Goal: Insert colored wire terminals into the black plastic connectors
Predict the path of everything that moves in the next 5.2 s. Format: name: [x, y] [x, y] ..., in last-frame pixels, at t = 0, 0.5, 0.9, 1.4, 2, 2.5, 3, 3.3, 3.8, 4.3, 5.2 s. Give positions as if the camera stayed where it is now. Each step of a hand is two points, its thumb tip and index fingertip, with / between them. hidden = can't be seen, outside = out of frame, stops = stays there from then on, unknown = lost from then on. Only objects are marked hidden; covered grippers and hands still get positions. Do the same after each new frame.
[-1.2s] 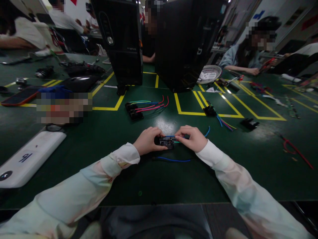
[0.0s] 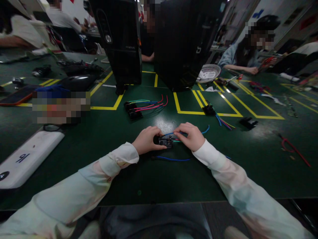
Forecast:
black connector with red and green wires: [165, 141] [165, 141] [165, 141] [165, 141] [165, 141] [166, 142] [166, 141] [164, 138] [163, 135] [163, 135] [165, 133]
blue wire with terminal: [184, 133] [184, 135] [184, 134] [184, 134] [184, 134] [184, 136] [184, 135] [182, 146] [199, 127] [183, 159] [184, 160]
left hand: [166, 148]/[162, 138] [166, 148]/[162, 138] [166, 148]/[162, 138] [166, 148]/[161, 138] [166, 148]/[161, 138] [166, 148]/[161, 139] [166, 148]/[161, 139] [165, 144]/[161, 135] [163, 141]/[160, 132] [163, 140]/[160, 132] [168, 139]/[163, 131]
right hand: [176, 133]/[175, 136] [176, 135]/[175, 137] [176, 134]/[175, 136] [176, 134]/[175, 135] [176, 134]/[174, 135] [175, 135]/[175, 136] [177, 135]/[176, 136] [176, 147]/[173, 145] [196, 131]/[191, 124] [166, 163]/[163, 153] [178, 134]/[178, 133]

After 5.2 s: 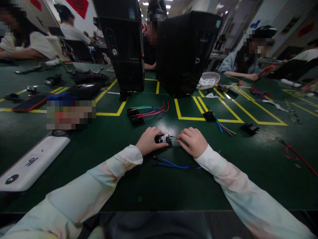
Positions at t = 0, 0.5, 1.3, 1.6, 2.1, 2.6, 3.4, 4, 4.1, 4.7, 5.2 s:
right hand: [178, 140]/[178, 139] [179, 139]/[181, 140] [180, 143]/[180, 144] [181, 143]/[182, 144] [181, 140]/[183, 142] [180, 142]/[183, 144] [180, 140]/[184, 142] [180, 140]/[185, 142] [179, 142]/[185, 144] [179, 142]/[185, 145] [182, 139]/[185, 141]

